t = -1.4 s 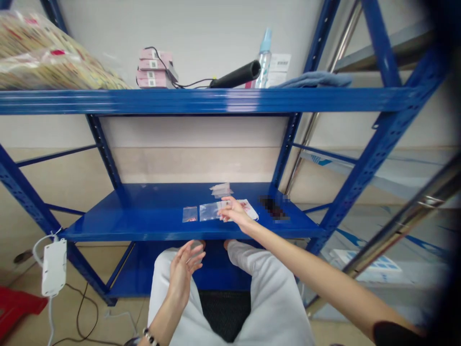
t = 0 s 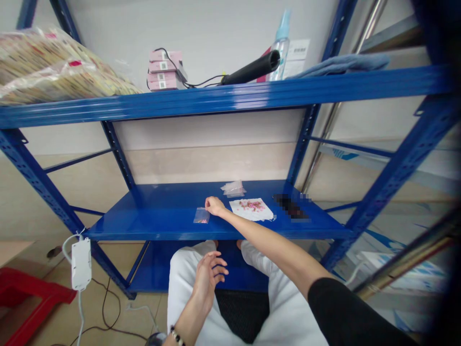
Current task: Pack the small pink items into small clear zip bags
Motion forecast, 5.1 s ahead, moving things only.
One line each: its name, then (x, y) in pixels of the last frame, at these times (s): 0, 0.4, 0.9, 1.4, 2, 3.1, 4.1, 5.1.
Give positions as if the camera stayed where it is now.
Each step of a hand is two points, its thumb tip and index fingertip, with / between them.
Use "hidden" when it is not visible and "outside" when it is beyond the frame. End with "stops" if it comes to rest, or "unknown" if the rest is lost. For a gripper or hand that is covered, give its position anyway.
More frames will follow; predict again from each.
small clear zip bag: (202, 215) (201, 222) (206, 233) (240, 273) (248, 285) (245, 283) (250, 275) (247, 277)
left hand: (214, 254)/(218, 254) (208, 252)/(209, 248) (205, 247)/(212, 245) (233, 268)/(226, 262) (252, 285)/(246, 288) (236, 282)/(236, 291) (238, 271)/(239, 270) (235, 270)/(233, 264)
right hand: (207, 209)/(206, 209) (212, 217)/(212, 214) (212, 229)/(214, 228) (248, 274)/(247, 271) (246, 281)/(247, 283) (244, 283)/(251, 289) (249, 285)/(244, 256) (262, 272)/(248, 262)

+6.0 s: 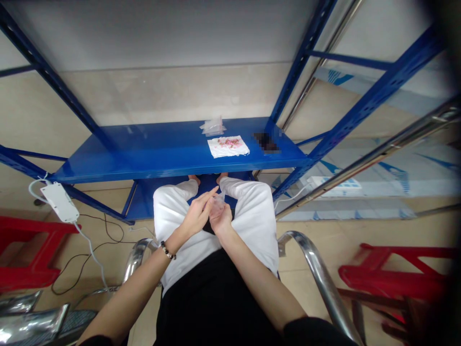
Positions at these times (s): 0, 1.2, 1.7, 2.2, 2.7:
small clear zip bag: (218, 203) (212, 197) (201, 192) (205, 196) (206, 200)
left hand: (215, 200)/(220, 188) (207, 193)/(206, 184) (194, 189)/(194, 185) (197, 191)/(198, 187) (199, 192)/(199, 188)
right hand: (220, 202)/(217, 196) (217, 201)/(218, 201) (242, 152)/(249, 160) (244, 117)/(241, 119) (238, 122)/(234, 124)

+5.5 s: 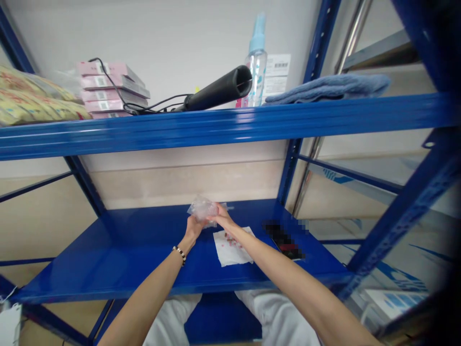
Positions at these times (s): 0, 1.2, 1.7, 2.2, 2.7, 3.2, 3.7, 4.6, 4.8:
stack of clear zip bags: (205, 210) (205, 208) (219, 207) (200, 216) (184, 233) (178, 236) stops
left hand: (211, 219)/(206, 213) (204, 210)/(204, 209) unknown
right hand: (208, 218)/(209, 204) (207, 210)/(209, 207) (222, 208)/(221, 204) (203, 216)/(204, 210) (228, 221)/(226, 215) (243, 238)/(237, 235) (212, 282)/(208, 274) outside outside

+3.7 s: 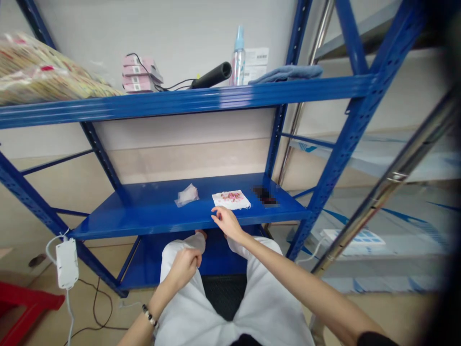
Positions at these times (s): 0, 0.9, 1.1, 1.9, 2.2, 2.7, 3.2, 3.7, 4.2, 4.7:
small clear zip bag: hidden (191, 239) (207, 275) (212, 271) (210, 272) (207, 264) (203, 257) (200, 251) (205, 252) (214, 257)
left hand: (194, 261)/(200, 267) (182, 234)/(197, 242) (205, 245)/(223, 269) (223, 266)/(225, 258) (217, 269)/(219, 263) (218, 270)/(223, 262) (213, 239)/(211, 242) (187, 229)/(201, 235) (215, 244)/(211, 244) (227, 261)/(223, 256)
right hand: (213, 215)/(211, 211) (203, 231)/(201, 232) (217, 260)/(216, 262) (220, 260)/(213, 259) (219, 271)/(210, 267) (222, 278)/(212, 271) (244, 205)/(240, 203) (242, 197)/(241, 199) (238, 196)/(237, 198) (220, 249)/(219, 249)

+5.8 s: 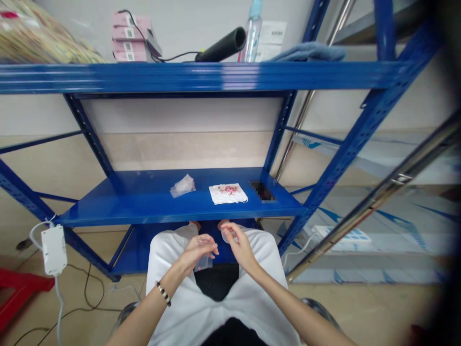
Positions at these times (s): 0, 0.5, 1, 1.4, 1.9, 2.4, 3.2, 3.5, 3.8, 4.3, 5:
small clear zip bag: (203, 259) (202, 255) (197, 254) (200, 258) (205, 269) (208, 270) (199, 263) (202, 263) (206, 263) (201, 249) (202, 261)
left hand: (218, 246)/(216, 244) (214, 240)/(209, 242) (212, 239)/(207, 241) (216, 249)/(216, 246) (224, 268)/(222, 261) (220, 257)/(222, 253) (215, 256)/(212, 254) (212, 255)/(211, 253) (219, 249)/(218, 249) (203, 230)/(206, 235) (215, 247)/(215, 247)
right hand: (227, 230)/(222, 228) (240, 193)/(238, 194) unknown

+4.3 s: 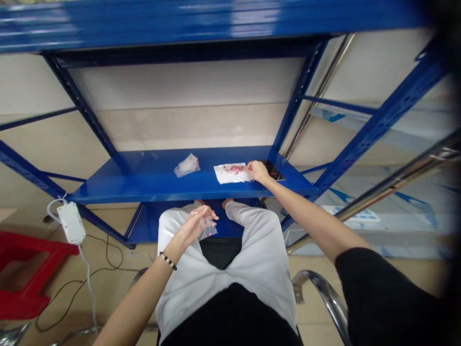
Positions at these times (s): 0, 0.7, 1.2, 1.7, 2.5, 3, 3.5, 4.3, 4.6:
small clear zip bag: (207, 227) (207, 238) (214, 251) (217, 251) (199, 220) (198, 215) (201, 223) (213, 250) (212, 249)
left hand: (208, 210)/(211, 214) (221, 225)/(220, 225) (231, 242)/(231, 243) (228, 235)/(230, 238) (197, 204)/(196, 205) (193, 203)/(193, 201) (207, 211)/(206, 210) (227, 239)/(228, 239) (225, 238)/(227, 238)
right hand: (248, 172)/(246, 172) (244, 177)/(244, 177) (222, 225)/(223, 225) (225, 222)/(221, 224) (248, 169)/(247, 170) (246, 170)/(248, 172) unknown

